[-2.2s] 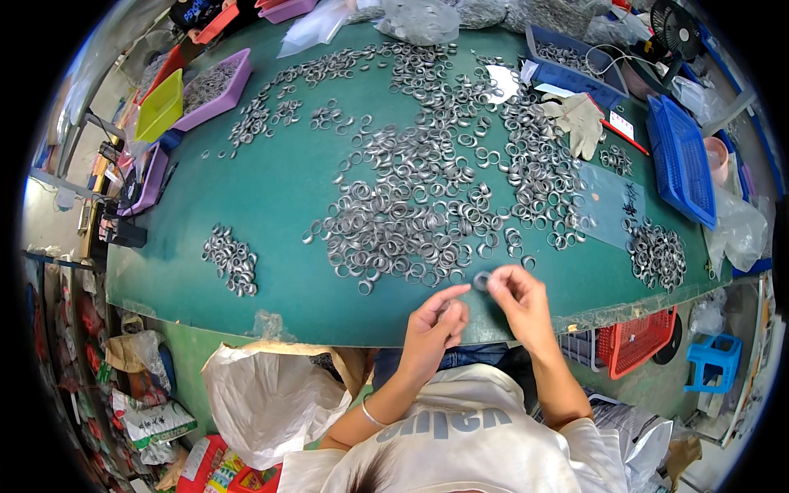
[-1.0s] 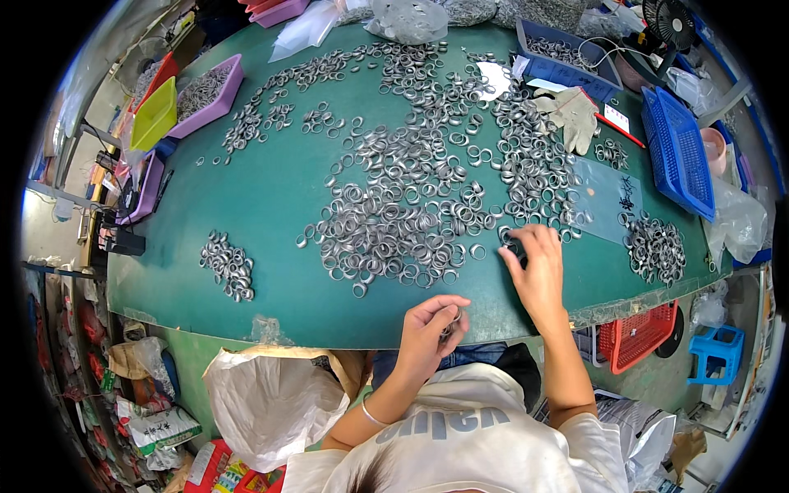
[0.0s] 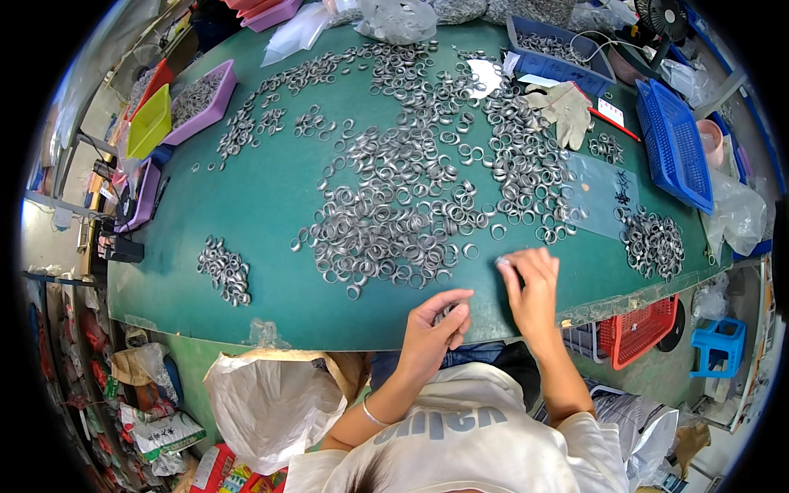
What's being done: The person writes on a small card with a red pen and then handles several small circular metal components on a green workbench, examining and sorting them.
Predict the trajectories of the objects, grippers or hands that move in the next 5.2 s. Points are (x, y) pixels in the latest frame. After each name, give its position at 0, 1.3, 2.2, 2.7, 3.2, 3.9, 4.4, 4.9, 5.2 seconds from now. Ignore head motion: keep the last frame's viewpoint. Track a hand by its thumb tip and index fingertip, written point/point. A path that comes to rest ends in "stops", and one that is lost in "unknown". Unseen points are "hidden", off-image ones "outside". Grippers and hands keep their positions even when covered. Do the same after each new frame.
handful of metal rings: (446, 314) (465, 327) (416, 324) hidden hidden hidden hidden hidden hidden
metal ring: hidden hidden hidden (484, 249) (495, 268) hidden hidden hidden hidden
left hand: (465, 311)/(470, 292) (470, 308)/(477, 298) (422, 319)/(427, 307) (226, 273)/(223, 264) (262, 287)/(258, 268) (438, 317)/(453, 302) (455, 311)/(454, 283) (435, 314)/(448, 299) (435, 313)/(450, 299)
right hand: (502, 268)/(506, 264) (504, 240)/(510, 234) (487, 239)/(483, 217) (487, 252)/(490, 245) (497, 266)/(491, 261) (480, 252)/(483, 232) (457, 308)/(452, 304) (483, 257)/(482, 247) (496, 255)/(501, 250)

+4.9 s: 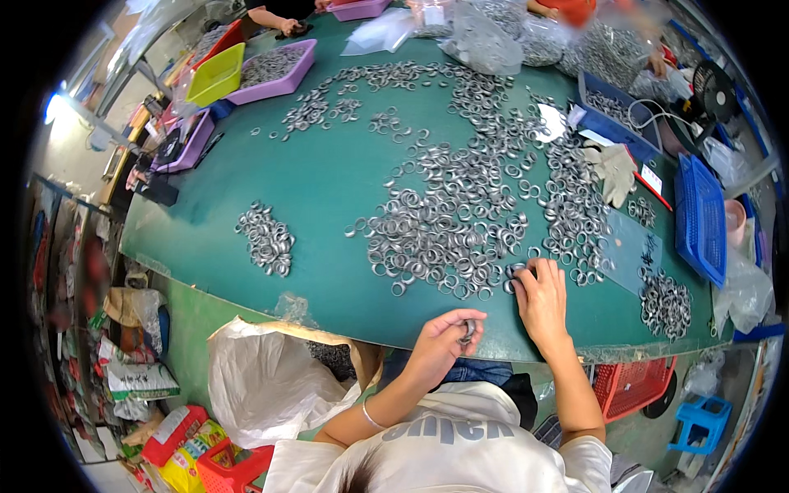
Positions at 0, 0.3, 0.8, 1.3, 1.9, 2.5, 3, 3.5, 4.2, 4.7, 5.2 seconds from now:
handful of metal rings: (465, 332) (463, 340) (469, 335) (475, 329) (481, 327) (484, 337) (481, 335) (481, 348) (478, 339) stops
metal ring: hidden hidden (541, 279) (541, 279) (519, 296) hidden hidden hidden hidden hidden hidden
metal ring: hidden hidden hidden hidden hidden hidden hidden (531, 305) (526, 305) (511, 327) (505, 336)
left hand: (469, 326)/(484, 315) (470, 325)/(485, 315) (478, 327)/(488, 322) (490, 325)/(498, 312) (485, 318)/(498, 316) (487, 315)/(500, 320) (486, 324)/(491, 319) (491, 329)/(503, 322) (485, 335)/(495, 322) (498, 334)/(508, 322) (506, 352)/(512, 322)
right hand: (519, 285)/(521, 276) (531, 285)/(537, 282) (518, 307)/(523, 302) (494, 330)/(489, 328) (521, 300)/(523, 293) (536, 257)/(557, 222) (520, 303)/(524, 293) (547, 302)/(549, 300) (528, 311)/(529, 305) (518, 336)/(517, 327) (513, 346)/(519, 336)

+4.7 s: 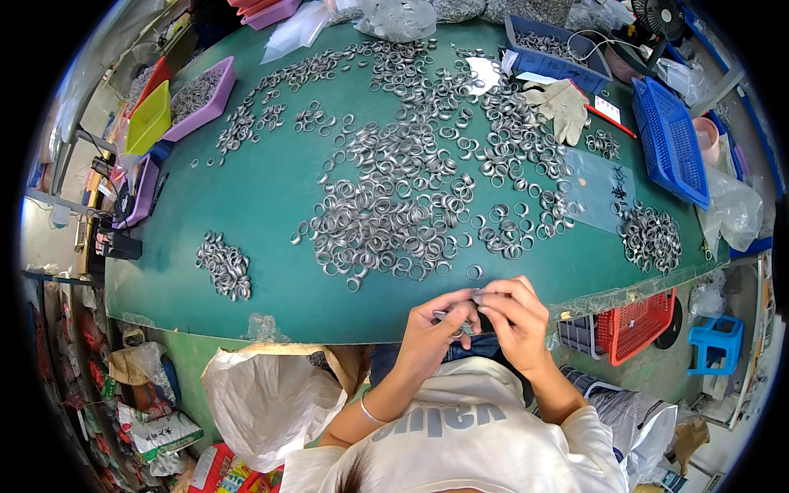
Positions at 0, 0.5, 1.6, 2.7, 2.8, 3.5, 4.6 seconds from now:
handful of metal rings: (451, 323) (445, 321) (447, 326) (437, 311) (434, 311) (447, 322) (451, 307)
metal ring: (477, 298) (472, 310) (477, 318) (530, 93) (530, 93) hidden hidden
metal ring: hidden hidden hidden hidden hidden (507, 253) (478, 291)
left hand: (464, 309)/(474, 294) (477, 326)/(476, 293) (479, 332)/(483, 302) (451, 294)/(460, 281) (449, 296)/(458, 282) (453, 297)/(467, 281) (466, 301)/(474, 287)
right hand: (486, 307)/(482, 298) (483, 318)/(484, 307) (485, 323)/(488, 314) (536, 82)/(532, 76) (522, 97)/(519, 88) (512, 259)/(506, 257) (488, 292)/(475, 294)

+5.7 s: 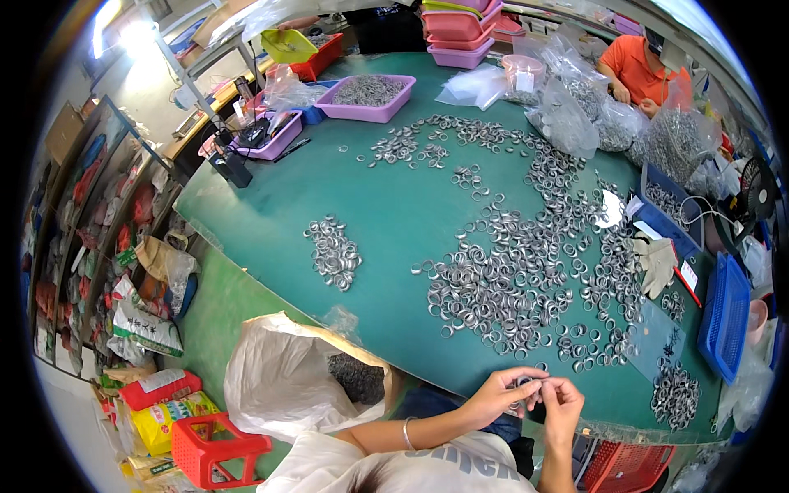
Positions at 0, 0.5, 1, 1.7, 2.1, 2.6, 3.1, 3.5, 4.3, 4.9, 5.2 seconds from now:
metal ring: hidden hidden hidden (577, 357) (582, 356) (576, 364) (508, 396) (449, 285) (358, 131) (361, 158) (361, 158)
metal ring: hidden hidden hidden hidden hidden hidden hidden (540, 383) (542, 382) (543, 381) (516, 391)
left hand: (536, 384)/(546, 378) (531, 382)/(541, 386) (533, 386)/(544, 381) (505, 371)/(514, 371) (367, 283)/(369, 274) (348, 268)/(349, 251) (506, 411)/(523, 380) (391, 246)/(392, 231) (355, 132)/(355, 131) (422, 177)/(423, 157) (454, 381)/(476, 354)
right hand: (545, 384)/(542, 384) (576, 361)/(587, 351) (565, 378)/(562, 383) (574, 368)/(580, 363) (585, 363)/(586, 363) (579, 369)/(579, 369) (524, 396)/(521, 394) (549, 388)/(547, 388) (549, 400)/(554, 396) (549, 387)/(549, 386) (526, 392)/(522, 390)

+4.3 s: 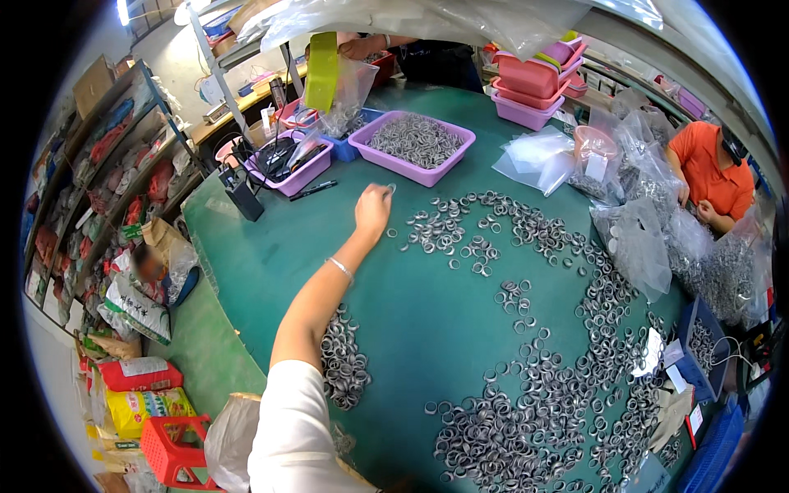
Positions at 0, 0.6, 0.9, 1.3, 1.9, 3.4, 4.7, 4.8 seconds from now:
metal ring: (391, 189) (389, 236) stops
left hand: (386, 193)/(388, 191) (461, 311)/(469, 281) outside outside outside outside outside outside

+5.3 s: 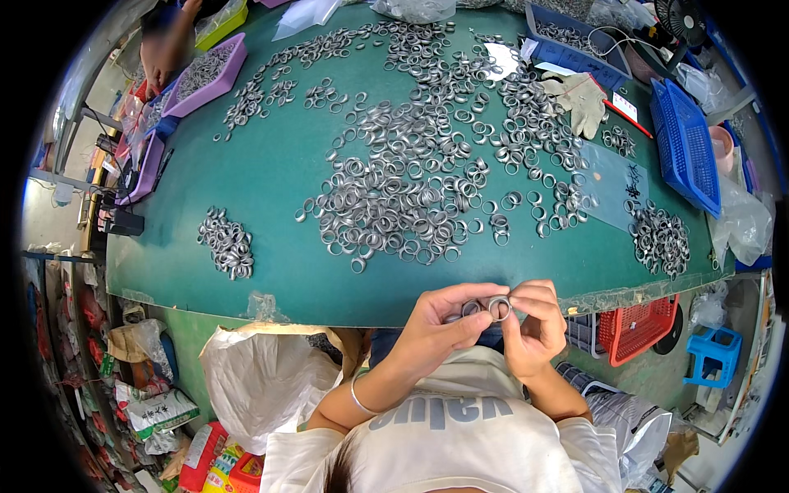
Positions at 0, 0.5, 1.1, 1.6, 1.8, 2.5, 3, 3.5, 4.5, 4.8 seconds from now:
handful of metal rings: (466, 311) (465, 301) (431, 291) (445, 303) (444, 316) (454, 307) (447, 301) (438, 287) (435, 292) (440, 313)
left hand: (485, 317)/(500, 290) (468, 299)/(478, 279) (449, 264)/(450, 241) (459, 282)/(475, 276) (463, 287)/(473, 273) (461, 279)/(477, 278) (452, 274)/(471, 284) (459, 277)/(467, 263) (458, 286)/(466, 271) (456, 289)/(463, 280)
right hand: (501, 307)/(512, 300) (510, 248)/(508, 230) (490, 244)/(498, 242) (500, 262)/(505, 252) (503, 241)/(509, 235) (500, 245)/(505, 236) (488, 244)/(487, 234) (473, 271)/(466, 274) (500, 254)/(501, 248) (487, 265)/(495, 260)

